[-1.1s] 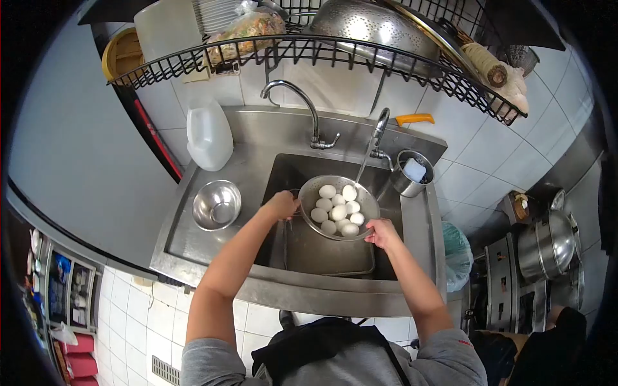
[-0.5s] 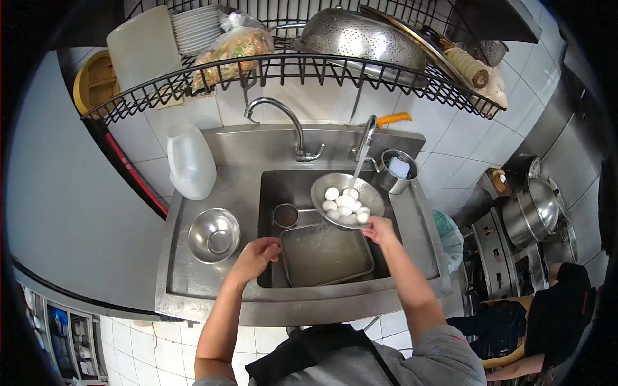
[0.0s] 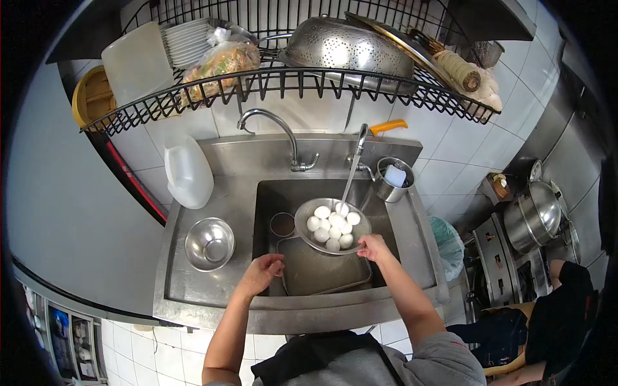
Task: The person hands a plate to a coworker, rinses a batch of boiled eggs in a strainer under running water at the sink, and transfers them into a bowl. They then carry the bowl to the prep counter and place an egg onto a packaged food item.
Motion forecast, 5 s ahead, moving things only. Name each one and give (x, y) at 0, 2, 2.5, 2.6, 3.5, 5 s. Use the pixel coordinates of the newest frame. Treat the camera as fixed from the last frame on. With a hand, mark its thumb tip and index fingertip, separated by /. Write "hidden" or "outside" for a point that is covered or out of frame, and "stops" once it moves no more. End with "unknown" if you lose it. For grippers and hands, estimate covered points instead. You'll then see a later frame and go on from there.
metal strainer: (332, 226) (346, 221) (342, 207) (347, 205) (335, 217) (338, 227)
batch of boiled eggs: (333, 227) (345, 222) (343, 203) (347, 200) (332, 222) (335, 233)
left hand: (280, 262)/(282, 258) (203, 339)/(203, 332) outside outside outside outside/(243, 382)
right hand: (360, 240)/(360, 239) (376, 231)/(374, 229) (370, 216)/(371, 219) (372, 212)/(373, 215) (363, 230)/(363, 229) (368, 239)/(370, 236)

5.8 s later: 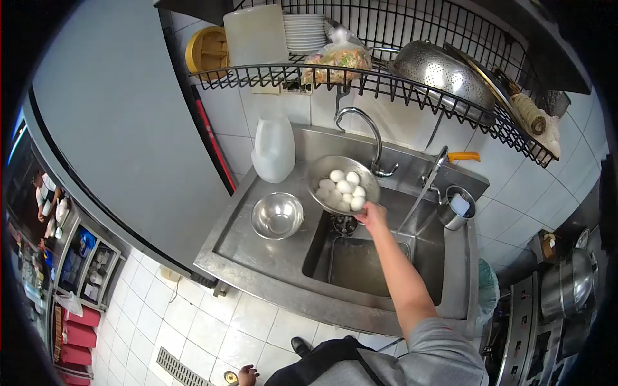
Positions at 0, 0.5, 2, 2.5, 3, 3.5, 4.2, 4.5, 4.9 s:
metal strainer: (343, 185) (315, 174) stops
batch of boiled eggs: (342, 190) (315, 177) stops
right hand: (364, 204)/(363, 204) (381, 208)/(375, 211) unknown

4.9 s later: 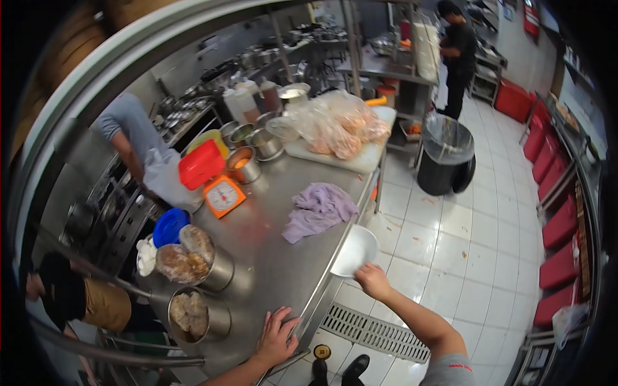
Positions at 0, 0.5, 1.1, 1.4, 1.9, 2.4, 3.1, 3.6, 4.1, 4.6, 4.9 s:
white bowl: (353, 251) outside outside hidden hidden hidden hidden hidden hidden hidden hidden
left hand: (294, 337)/(298, 320) (258, 377)/(270, 355) outside unknown
right hand: (358, 280)/(358, 278) outside outside outside unknown

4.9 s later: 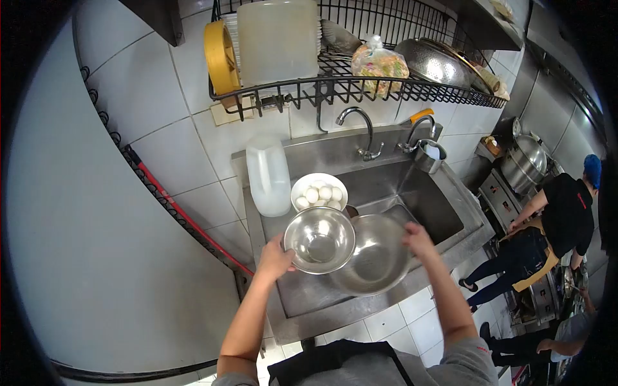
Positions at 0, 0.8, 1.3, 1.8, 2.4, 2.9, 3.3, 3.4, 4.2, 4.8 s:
metal strainer: (372, 255) (307, 246) (307, 246) (307, 246) (307, 246) (307, 246) hidden hidden hidden hidden
small steel bowl: (320, 240) (305, 249) (305, 249) (305, 249) (305, 249) (305, 249) hidden hidden hidden hidden
white bowl: (319, 194) (320, 197) (369, 215) (400, 267) outside hidden hidden hidden hidden hidden
batch of boiled eggs: (320, 196) (321, 201) (370, 219) (404, 269) outside hidden hidden hidden hidden hidden
left hand: (291, 251)/(290, 239) (280, 300)/(265, 288) (313, 279)/(294, 273) (387, 286)/(368, 272) outside unknown
right hand: (403, 241)/(400, 232) (339, 200)/(342, 197) (389, 223)/(380, 219) (420, 252)/(412, 254) outside (266, 379)/(260, 372) outside outside unknown

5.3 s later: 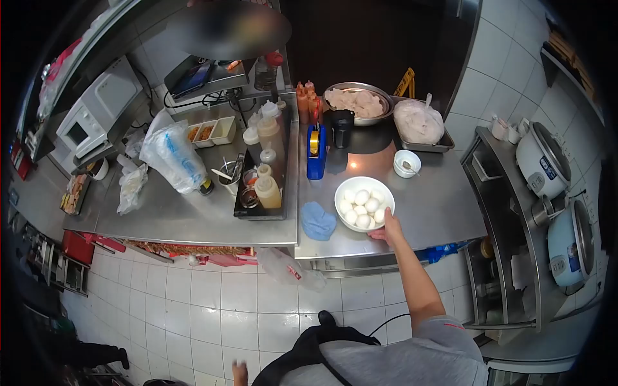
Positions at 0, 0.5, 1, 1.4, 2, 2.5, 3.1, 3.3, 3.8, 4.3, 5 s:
white bowl: (364, 204) (345, 175) stops
batch of boiled eggs: (363, 208) (345, 179) stops
boiled egg: hidden hidden (360, 157) (247, 138) (327, 147) hidden hidden hidden hidden hidden hidden
boiled egg: hidden hidden hidden hidden hidden hidden (336, 159) (208, 138) (128, 179) (130, 177) (148, 169)
plastic-wrapped food package: (132, 187) (132, 187) (132, 187) (132, 187) (132, 187) (132, 187) (132, 187) (132, 187) (132, 187) (132, 187) (144, 177)

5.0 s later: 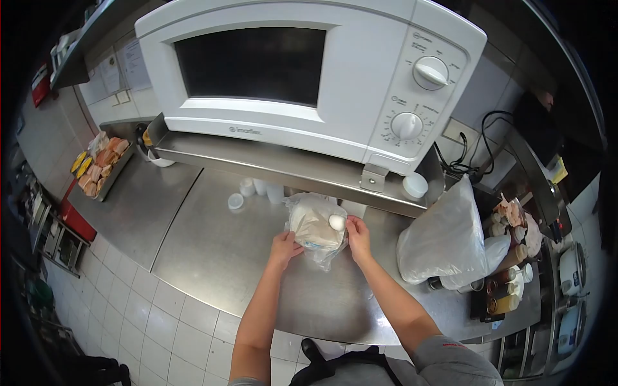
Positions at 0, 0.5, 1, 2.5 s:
tall plastic sleeve of containers: (443, 239) (443, 239) (447, 234) (477, 257)
blue-printed plastic sleeve of cups: (494, 254) (494, 254) (484, 266) (521, 231)
left hand: (293, 232)/(297, 232) (284, 238)/(275, 234) (439, 282)/(434, 246) (474, 238)/(469, 221)
right hand: (347, 220)/(346, 217) (360, 257)/(363, 240) (493, 258)/(504, 240) (499, 246)/(506, 240)

